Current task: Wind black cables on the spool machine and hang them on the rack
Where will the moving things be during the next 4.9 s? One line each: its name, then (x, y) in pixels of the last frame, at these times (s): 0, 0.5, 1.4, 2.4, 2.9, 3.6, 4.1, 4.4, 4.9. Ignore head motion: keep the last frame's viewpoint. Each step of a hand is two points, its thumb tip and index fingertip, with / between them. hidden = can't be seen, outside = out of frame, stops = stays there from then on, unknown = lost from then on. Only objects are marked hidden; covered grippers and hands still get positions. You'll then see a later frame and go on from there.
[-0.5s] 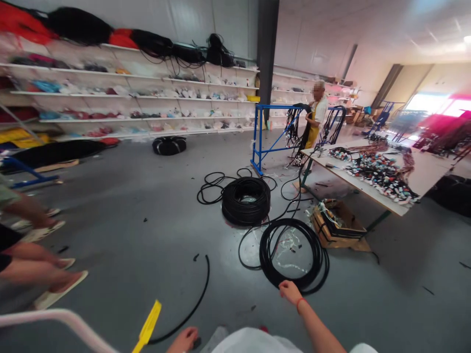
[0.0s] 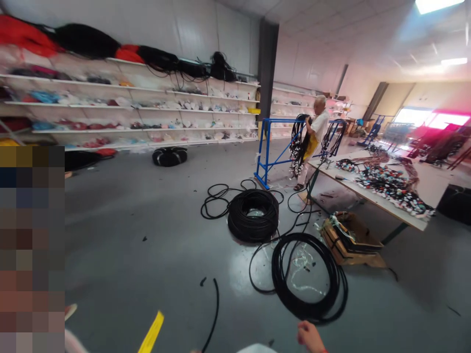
blue wheeled metal rack: (278, 149) (278, 149) (278, 149) (278, 149) (278, 149) (278, 149) (281, 134) stops
right hand: (297, 329)/(297, 328) (287, 319)/(289, 323) (244, 203)/(244, 208) (234, 161)/(233, 165) (255, 154)/(251, 153) (268, 135)/(272, 138) (252, 134)/(257, 132) (245, 139)/(247, 136) (258, 154)/(259, 155)

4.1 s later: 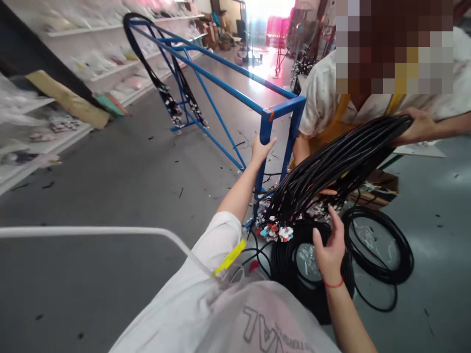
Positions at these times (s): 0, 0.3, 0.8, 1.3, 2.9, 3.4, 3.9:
blue wheeled metal rack: (235, 113) (239, 118) (236, 115) (238, 115) (247, 122) (248, 142) (249, 128)
left hand: (277, 139)/(268, 134) (275, 143)/(269, 149) (267, 141)/(263, 147) (271, 140)/(267, 144) (283, 148)/(279, 150) (277, 150)/(275, 152) (282, 156)/(276, 160)
right hand: (315, 227)/(330, 209) (287, 255)/(280, 239) (263, 204)/(263, 201) (251, 213)/(255, 215) (289, 122)/(288, 125) (294, 123)/(291, 125) (295, 131)/(295, 133)

